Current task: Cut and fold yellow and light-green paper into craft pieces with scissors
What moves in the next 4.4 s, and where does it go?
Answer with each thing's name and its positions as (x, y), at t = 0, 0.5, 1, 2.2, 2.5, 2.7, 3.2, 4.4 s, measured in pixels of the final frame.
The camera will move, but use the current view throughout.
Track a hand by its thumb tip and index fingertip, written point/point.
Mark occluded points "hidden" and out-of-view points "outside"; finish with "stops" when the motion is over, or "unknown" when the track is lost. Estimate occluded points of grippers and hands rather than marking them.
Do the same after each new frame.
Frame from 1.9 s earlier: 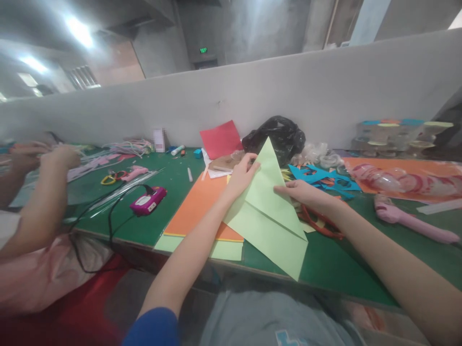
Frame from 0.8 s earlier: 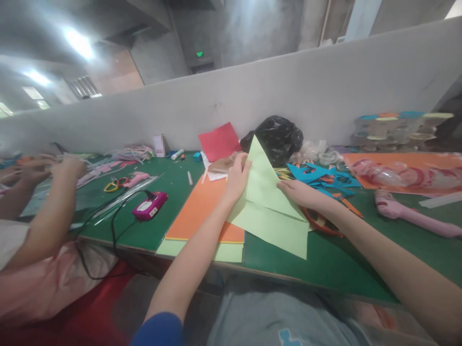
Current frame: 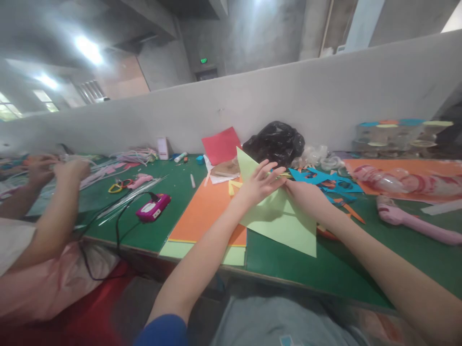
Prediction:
light-green paper sheet: (278, 207) (275, 206) (274, 211) (292, 210) (280, 151) (276, 135) (281, 138) (258, 142)
scissors with red and yellow handles: (326, 229) (326, 229) (326, 229) (326, 229) (326, 229) (326, 229) (326, 229) (315, 212)
left hand: (275, 183)/(284, 180) (268, 176)/(273, 176) (234, 164)/(238, 163) (257, 181)/(258, 179) (234, 162)/(236, 165) (238, 163)/(239, 166) (251, 168)/(252, 165) (248, 168)/(247, 163)
right hand: (285, 187)/(285, 191) (283, 187)/(284, 189) (283, 190)/(284, 194) (300, 186)/(289, 182) (335, 157)/(335, 142) (309, 164)/(313, 158) (298, 167)/(297, 171) (316, 215)/(325, 212)

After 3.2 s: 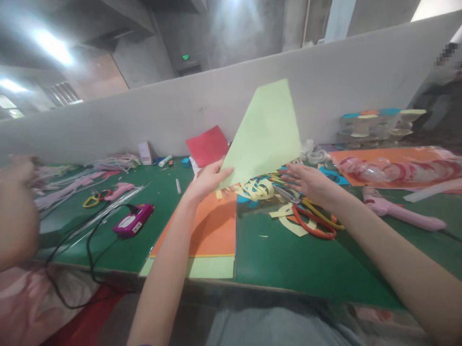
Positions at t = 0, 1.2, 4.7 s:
light-green paper sheet: (266, 136) (243, 142) (252, 142)
right hand: (285, 166)/(285, 169) (306, 213)/(315, 208) unknown

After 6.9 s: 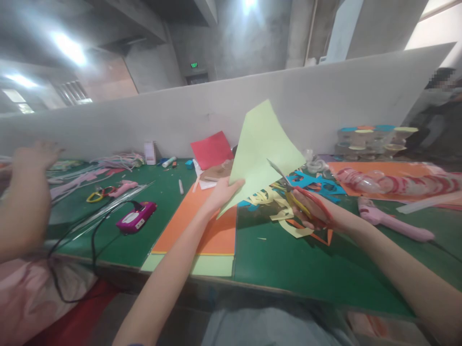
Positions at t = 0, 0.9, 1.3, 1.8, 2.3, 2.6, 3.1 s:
light-green paper sheet: (261, 152) (264, 154) (265, 155) (263, 160) (266, 164) (267, 165) (265, 168)
left hand: (244, 181)/(243, 184) (246, 183)/(246, 186) (248, 184)/(246, 188) (245, 179)/(245, 180) (247, 182)/(247, 184) (251, 183)/(250, 185) (252, 185)/(253, 186)
right hand: (290, 189)/(295, 205) (288, 191)/(292, 208) (287, 191)/(291, 211) (289, 190)/(292, 219) unknown

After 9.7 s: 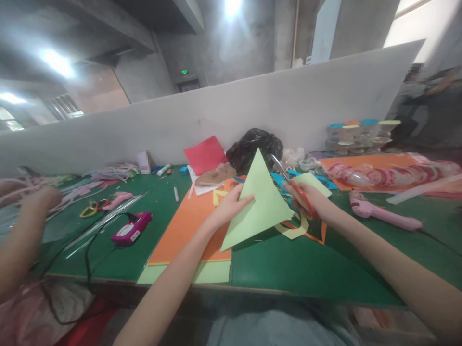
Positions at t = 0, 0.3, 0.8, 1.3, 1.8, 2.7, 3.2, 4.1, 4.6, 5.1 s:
light-green paper sheet: (258, 204) (249, 189) (254, 194) (265, 202) (274, 202) (240, 170) (262, 183) (257, 175) (267, 179) (281, 170)
scissors with red and yellow handles: (295, 189) (293, 201) (296, 207) stops
light-green paper strip: (312, 184) (312, 184) (312, 184) (312, 184) (312, 184) (298, 171) hidden hidden hidden hidden
left hand: (255, 196)/(255, 190) (242, 183)/(240, 178) (247, 186)/(246, 183) (263, 198)/(241, 173) (269, 214)/(259, 182) (229, 187)/(230, 170) (235, 188)/(236, 171) (236, 184)/(234, 176) (238, 182)/(235, 174) (260, 202)/(247, 174)
right hand: (280, 187)/(290, 194) (285, 200)/(297, 200) (277, 190)/(275, 197) (277, 190)/(279, 193) (279, 187)/(281, 191) (309, 175)/(300, 169) (288, 192)/(284, 164) (292, 181)/(288, 186) (296, 171)/(295, 173) (312, 162)/(309, 165)

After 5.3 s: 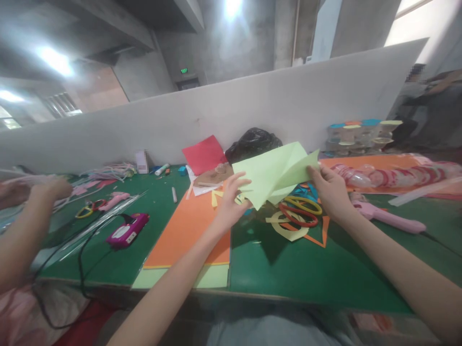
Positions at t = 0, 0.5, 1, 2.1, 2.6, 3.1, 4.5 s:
light-green paper sheet: (274, 174) (272, 175) (270, 174) (271, 187) stops
left hand: (254, 199)/(252, 186) (244, 186)/(244, 186) (244, 189)/(233, 177) (246, 190)/(244, 183) (244, 187)/(242, 182) (238, 184)/(240, 189) (244, 185)/(242, 190)
right hand: (306, 168)/(303, 171) (299, 178)/(296, 181) (296, 178)/(300, 165) (294, 177)/(294, 182) (293, 179)/(292, 185) (296, 176)/(296, 186) (299, 175)/(301, 186)

